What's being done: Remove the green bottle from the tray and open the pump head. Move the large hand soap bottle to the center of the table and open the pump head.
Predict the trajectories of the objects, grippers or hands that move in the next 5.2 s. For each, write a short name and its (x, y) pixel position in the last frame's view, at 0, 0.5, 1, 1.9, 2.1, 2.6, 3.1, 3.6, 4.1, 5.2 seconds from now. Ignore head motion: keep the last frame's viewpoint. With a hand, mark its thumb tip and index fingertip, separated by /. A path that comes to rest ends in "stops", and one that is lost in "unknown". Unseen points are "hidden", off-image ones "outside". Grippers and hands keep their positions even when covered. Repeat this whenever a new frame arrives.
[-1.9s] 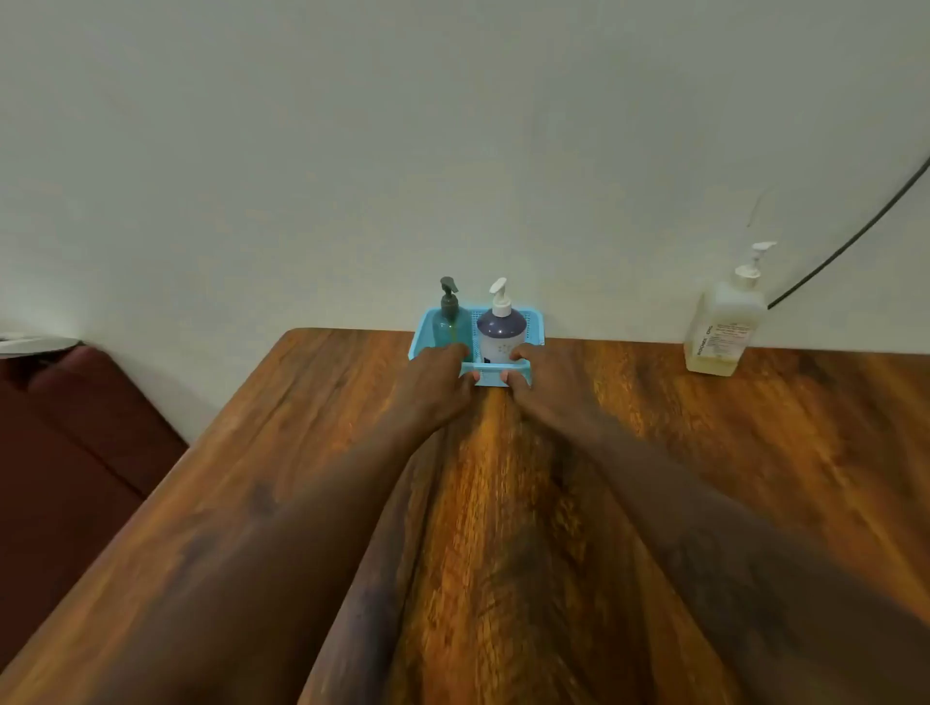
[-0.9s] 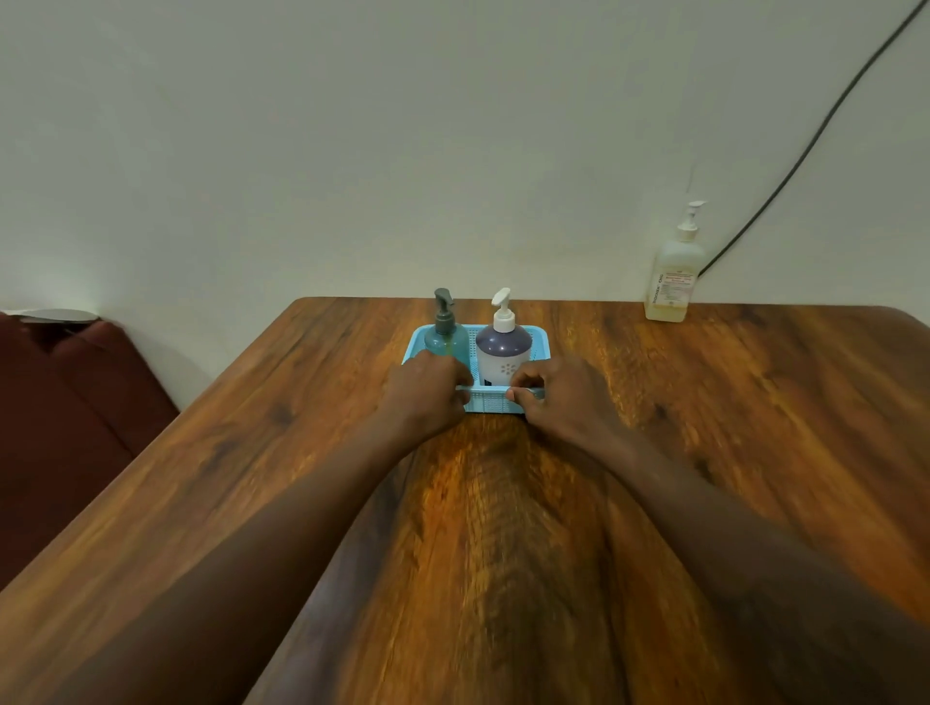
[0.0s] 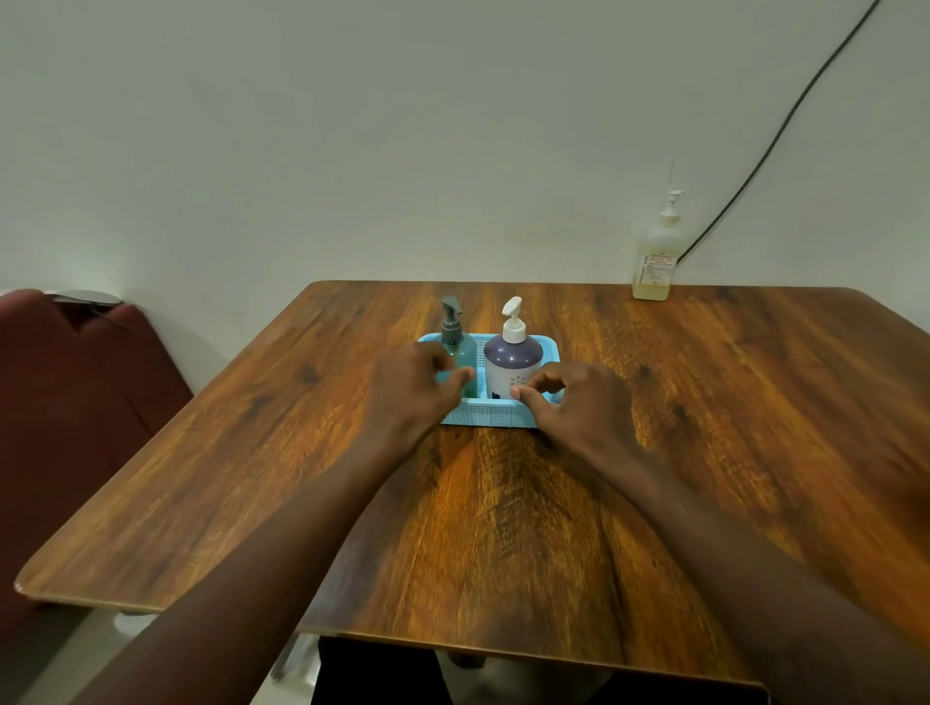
green translucent bottle: (455, 363) (455, 363) (448, 348) (532, 423) (528, 423) (527, 430) (509, 434) (499, 443) (467, 451) (468, 466)
gray pump head with yellow tube: (452, 320) (456, 320) (471, 295) (564, 345) (551, 348) (558, 359) (637, 324) (600, 437) (576, 465) (566, 469)
left hand: (472, 370)/(449, 356) (472, 372)/(448, 333) (478, 369)/(455, 306) (574, 425)/(528, 370) (568, 429)/(530, 367) (566, 443)/(541, 370) (534, 448)/(505, 376) (531, 462)/(498, 388) (496, 475)/(467, 397) (690, 317)/(647, 249)
right hand: (513, 388)/(525, 382) (465, 367)/(479, 359) (461, 327)/(479, 307) (534, 359)/(561, 357) (549, 367)/(544, 332) (560, 367)/(556, 331) (652, 315)/(662, 292) (600, 446)/(601, 428) (572, 467)/(573, 456) (670, 310)/(712, 280)

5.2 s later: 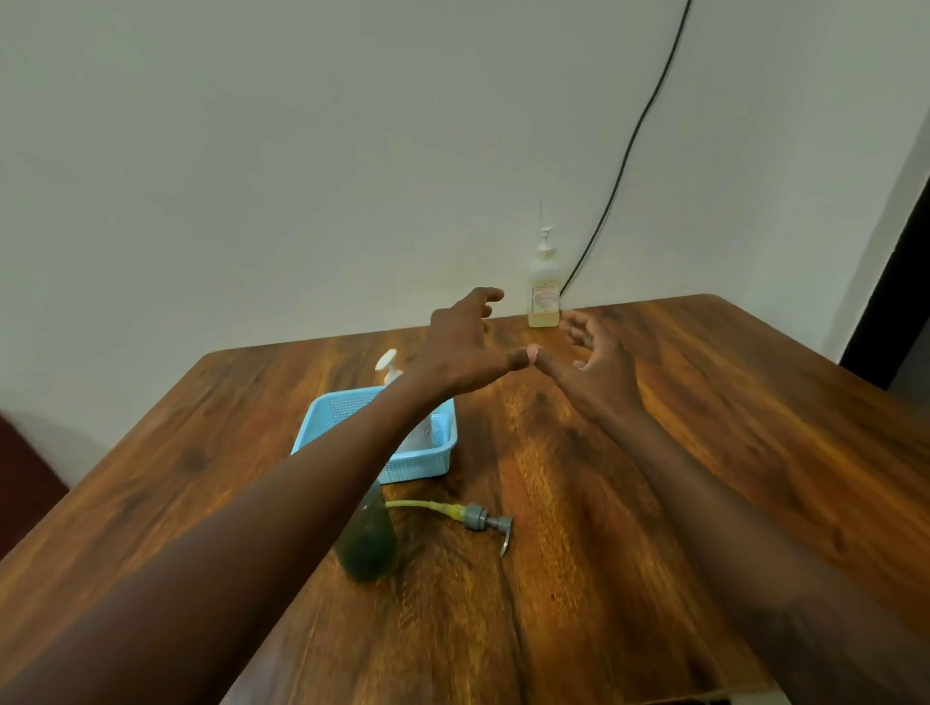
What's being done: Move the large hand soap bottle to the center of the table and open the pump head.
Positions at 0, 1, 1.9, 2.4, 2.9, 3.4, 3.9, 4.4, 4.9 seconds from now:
large translucent hand soap bottle: (543, 292) (545, 289) (551, 339) (532, 402) (517, 432) (527, 433) (526, 428) (521, 417) (523, 431)
white pump head with tube: (545, 243) (545, 243) (549, 269) (513, 298) (521, 328) (522, 322) (526, 323) (520, 311) (527, 328)
left hand: (546, 349)/(505, 289) (540, 278)/(523, 276) (547, 307)/(538, 302) (534, 378)/(514, 343) (533, 404)/(507, 379) (532, 401)/(521, 371) (541, 399)/(524, 362) (536, 388)/(517, 355) (540, 402)/(523, 373)
right hand: (534, 343)/(569, 309) (535, 282)/(563, 261) (551, 322)/(554, 302) (534, 375)/(523, 332) (492, 346)/(507, 334) (512, 340)/(506, 323) (525, 334)/(522, 279) (509, 334)/(514, 291) (533, 336)/(536, 254)

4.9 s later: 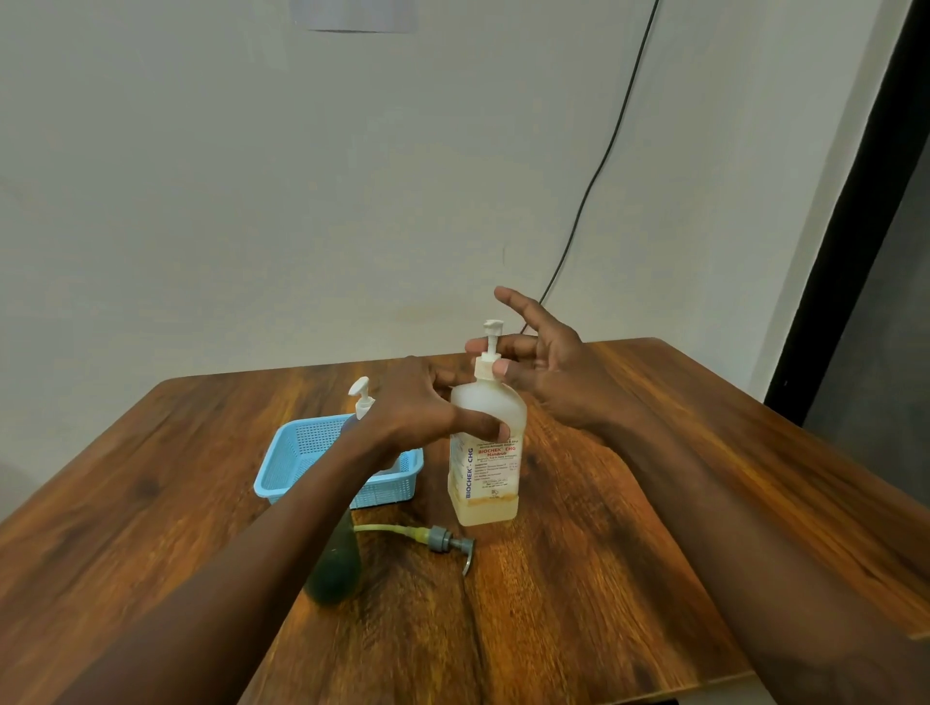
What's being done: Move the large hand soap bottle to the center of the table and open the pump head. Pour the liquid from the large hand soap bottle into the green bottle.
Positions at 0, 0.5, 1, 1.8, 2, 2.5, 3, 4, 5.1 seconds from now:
green translucent bottle: (333, 561) (333, 561) (333, 561) (333, 561) (333, 561) (333, 561) (333, 561) (327, 542) (328, 496)
large translucent hand soap bottle: (485, 452) (488, 457) (476, 468) (485, 473) (486, 473) (486, 469) (485, 456) (436, 480) (387, 436)
white pump head with tube: (490, 356) (492, 348) (566, 306) (579, 372) (550, 430) (544, 494) (535, 508) stops
left hand: (500, 425)/(486, 399) (498, 431)/(485, 401) (490, 447)/(473, 413) (498, 451)/(479, 417) (501, 450)/(478, 418) (499, 450)/(475, 413) (497, 436)/(472, 395) (336, 545)/(313, 464) (338, 501)/(309, 436)
right hand: (495, 365)/(499, 293) (490, 372)/(490, 323) (565, 312)/(587, 268) (570, 382)/(581, 357) (538, 437)/(552, 422) (532, 491)/(550, 485) (495, 486)/(492, 406) (397, 485)/(428, 410) (377, 476)/(381, 391)

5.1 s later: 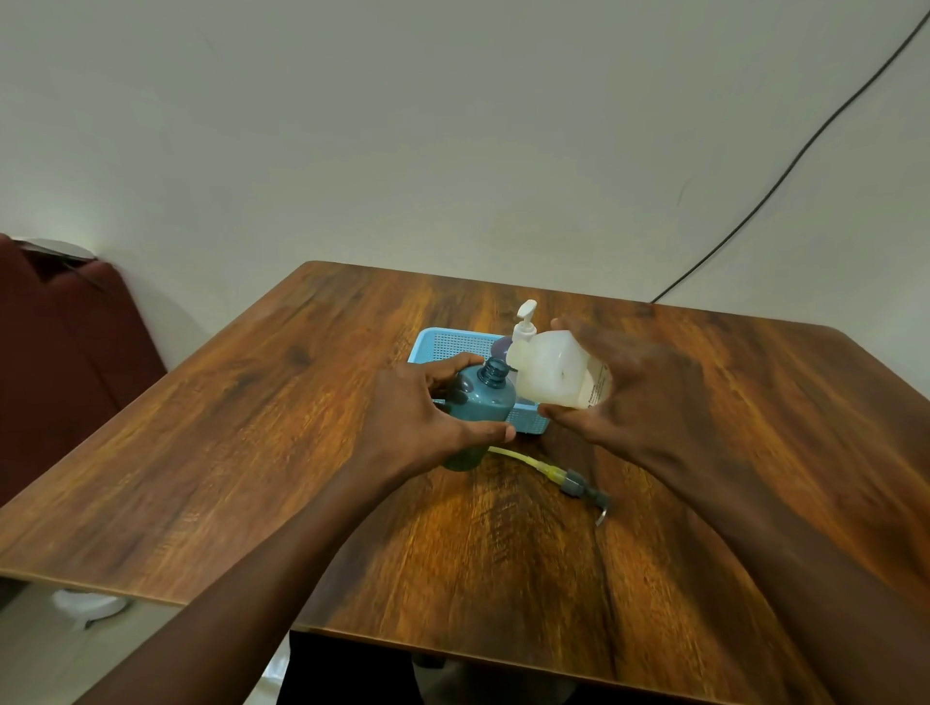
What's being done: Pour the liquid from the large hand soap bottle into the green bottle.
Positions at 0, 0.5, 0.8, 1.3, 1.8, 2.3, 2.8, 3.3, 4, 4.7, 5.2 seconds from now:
green translucent bottle: (475, 411) (479, 408) (481, 409) (486, 412) (495, 411) (499, 417) (500, 420) (499, 423) (498, 428) stops
large translucent hand soap bottle: (564, 371) (563, 365) (567, 366) (575, 367) (582, 364) (590, 362) (595, 362) (599, 363) stops
left hand: (508, 423)/(474, 349) (510, 422)/(480, 347) (514, 423)/(480, 348) (519, 423)/(486, 348) (531, 424)/(495, 347) (534, 431)/(500, 351) (529, 433)/(503, 356) (530, 438)/(499, 361) (530, 441)/(500, 363) (537, 444)/(508, 369) (537, 448)/(507, 371)
right hand: (546, 409)/(566, 321) (551, 395)/(562, 315) (555, 395)/(566, 314) (563, 395)/(574, 315) (571, 389)/(580, 311) (583, 390)/(593, 310) (589, 387)/(598, 310) (592, 388)/(603, 308) stops

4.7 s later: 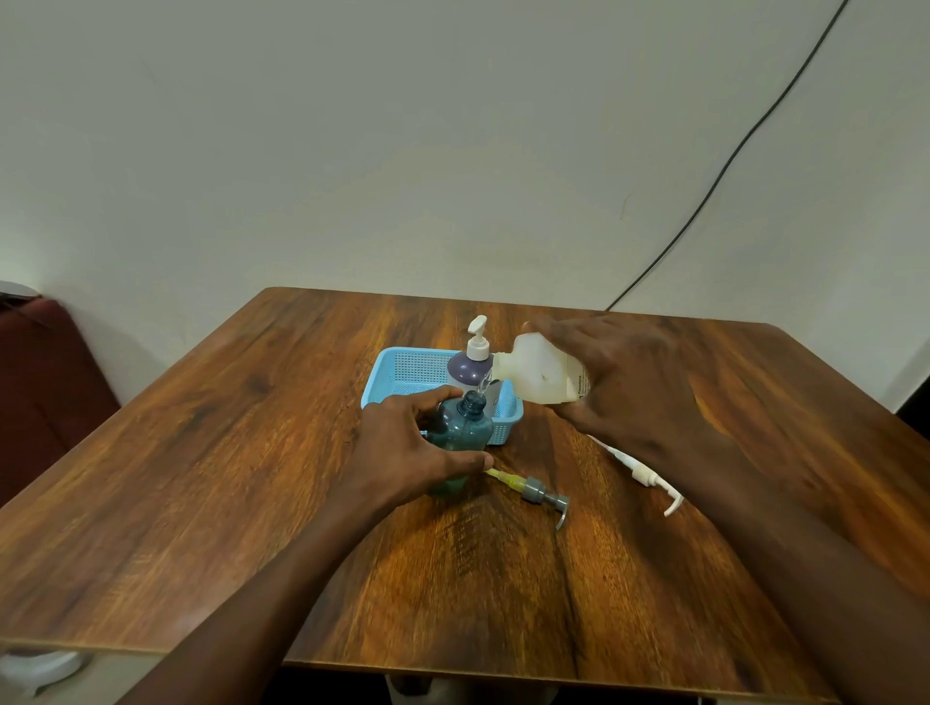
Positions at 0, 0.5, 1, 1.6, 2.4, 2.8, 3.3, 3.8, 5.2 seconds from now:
green translucent bottle: (458, 443) (458, 445) (460, 446) (458, 450) (459, 451) (460, 451) (462, 454) (462, 457) (477, 456)
large translucent hand soap bottle: (549, 369) (549, 370) (549, 372) (549, 373) (551, 375) (553, 374) (555, 375) (555, 377) (573, 391)
left hand: (489, 453)/(462, 383) (489, 457)/(461, 385) (490, 458)/(459, 386) (486, 460)/(458, 388) (489, 463)/(461, 391) (490, 463)/(460, 390) (493, 465)/(463, 393) (492, 466)/(460, 394) (510, 466)/(483, 397)
right hand: (548, 395)/(550, 319) (548, 396)/(547, 320) (549, 399)/(548, 321) (551, 400)/(548, 322) (554, 402)/(549, 324) (556, 401)/(549, 324) (560, 401)/(548, 323) (561, 404)/(547, 326) (550, 427)/(556, 342)

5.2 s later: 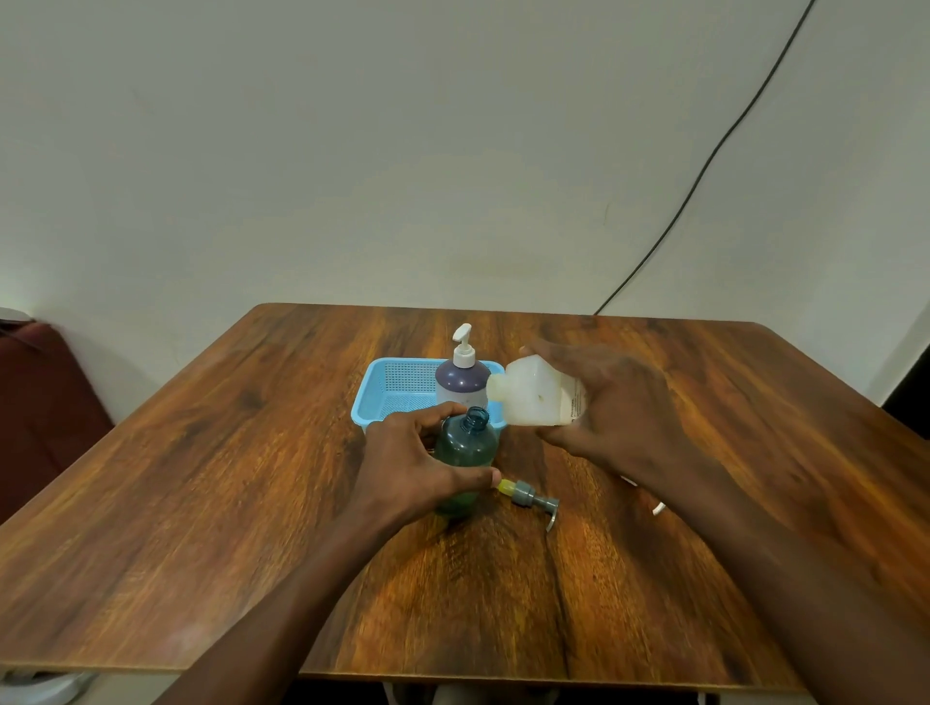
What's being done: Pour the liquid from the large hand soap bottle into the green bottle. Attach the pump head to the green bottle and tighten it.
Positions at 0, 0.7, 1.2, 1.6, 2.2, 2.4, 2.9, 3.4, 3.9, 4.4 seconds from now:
green translucent bottle: (464, 461) (477, 455) (452, 462) (424, 471) (397, 461) (388, 458) (397, 463) (415, 473) (447, 468) (449, 430)
gray pump head with yellow tube: (516, 491) (516, 491) (516, 491) (521, 491) (517, 401) (521, 400) (524, 393) (520, 396) (469, 402) (466, 354)
large translucent hand soap bottle: (543, 392) (581, 423) (565, 450) stops
left hand: (496, 469)/(469, 404) (509, 467)/(475, 398) (488, 474)/(451, 408) (459, 484)/(419, 413) (430, 468)/(387, 403) (422, 462)/(378, 401) (428, 469)/(387, 403) (447, 482)/(411, 410) (485, 477)/(452, 399) (488, 431)/(448, 368)
right hand: (534, 430)/(536, 347) (546, 427)/(583, 371) (543, 437)/(557, 426) (511, 508)/(515, 472) (522, 410)/(527, 391) (527, 410)/(528, 390) (534, 397)/(531, 380) (524, 405)/(520, 389) (474, 420)/(442, 361) (426, 374)/(464, 352)

